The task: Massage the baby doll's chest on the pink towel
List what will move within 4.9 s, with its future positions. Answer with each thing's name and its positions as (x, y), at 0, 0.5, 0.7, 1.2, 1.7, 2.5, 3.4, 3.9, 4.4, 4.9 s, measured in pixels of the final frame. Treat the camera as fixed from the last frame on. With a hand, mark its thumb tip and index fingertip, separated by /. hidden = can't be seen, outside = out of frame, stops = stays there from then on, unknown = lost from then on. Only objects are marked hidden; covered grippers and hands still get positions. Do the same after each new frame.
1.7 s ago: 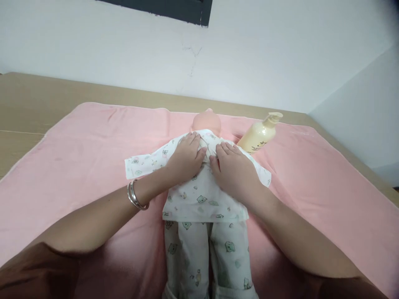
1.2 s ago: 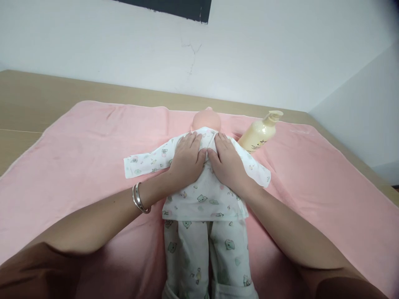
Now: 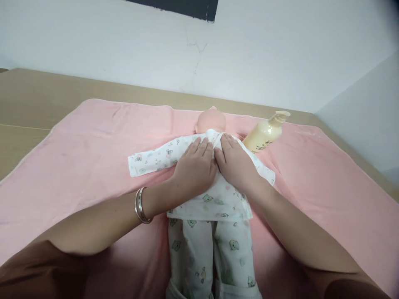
left hand: (213, 159)/(213, 145) (212, 156)/(212, 142) (208, 148)/(207, 135) (208, 151)/(207, 136) (209, 151)/(207, 136) (212, 155)/(212, 141) (210, 152)/(213, 139) (214, 157)/(213, 142) (207, 152)/(206, 139) (203, 152)/(204, 141)
right hand: (217, 149)/(219, 137) (217, 148)/(222, 134) (217, 157)/(218, 143) (216, 148)/(217, 137) (216, 148)/(217, 137) (216, 148)/(215, 140) (218, 154)/(217, 143) (219, 146)/(215, 139) (221, 143)/(223, 126) (215, 148)/(217, 124)

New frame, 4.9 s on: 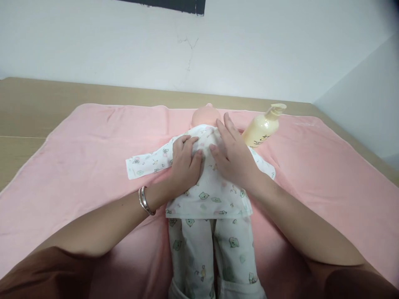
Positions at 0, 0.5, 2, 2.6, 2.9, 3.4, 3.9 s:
left hand: (198, 151)/(199, 140) (198, 151)/(199, 140) (198, 152)/(199, 141) (197, 151)/(199, 140) (205, 146)/(206, 135) (255, 82)/(262, 94) (248, 91)/(253, 102)
right hand: (210, 147)/(210, 122) (207, 151)/(206, 132) (204, 154)/(203, 137) (204, 155)/(202, 138) (236, 139)/(227, 114) (282, 99)/(297, 67) (265, 107)/(261, 100)

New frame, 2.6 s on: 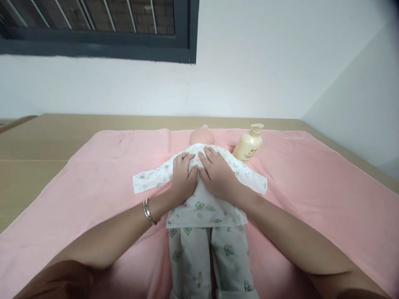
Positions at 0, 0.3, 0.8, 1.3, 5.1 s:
left hand: (194, 166)/(196, 156) (200, 160)/(200, 152) (233, 110)/(243, 117) (229, 117)/(237, 124) (175, 136)/(224, 146)
right hand: (200, 168)/(198, 154) (221, 153)/(215, 135) (257, 121)/(264, 98) (247, 127)/(245, 121) (173, 235)/(144, 210)

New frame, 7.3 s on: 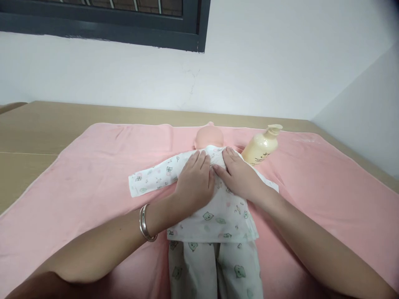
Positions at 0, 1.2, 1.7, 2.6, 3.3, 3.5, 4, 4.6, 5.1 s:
left hand: (212, 169)/(210, 157) (210, 163)/(209, 156) (209, 163)/(208, 156) (205, 160)/(205, 151) (207, 162)/(203, 157) (211, 167)/(204, 157) (207, 169)/(204, 154) (212, 169)/(204, 154) (203, 156)/(205, 154)
right hand: (215, 165)/(223, 151) (215, 165)/(219, 153) (217, 165)/(219, 156) (213, 167)/(218, 150) (216, 161)/(217, 154) (219, 156)/(218, 156) (219, 160)/(218, 148) (221, 160)/(214, 156) (213, 162)/(217, 150)

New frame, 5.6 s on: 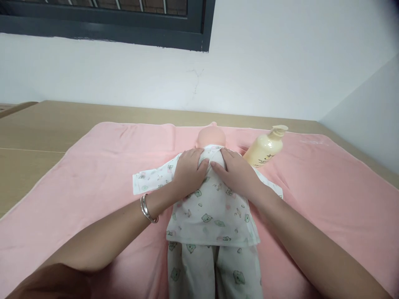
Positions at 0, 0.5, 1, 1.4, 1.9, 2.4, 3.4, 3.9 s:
left hand: (205, 158)/(205, 152) (206, 163)/(203, 153) (209, 167)/(204, 153) (207, 163)/(204, 154) (208, 165)/(205, 152) (206, 164)/(207, 154) (211, 168)/(209, 154) (208, 165)/(209, 153)
right hand: (213, 160)/(216, 159) (214, 163)/(218, 156) (214, 160)/(220, 149) (217, 167)/(216, 154) (218, 170)/(218, 161) (215, 173)/(215, 157) (221, 161)/(216, 160) (216, 160)/(219, 148)

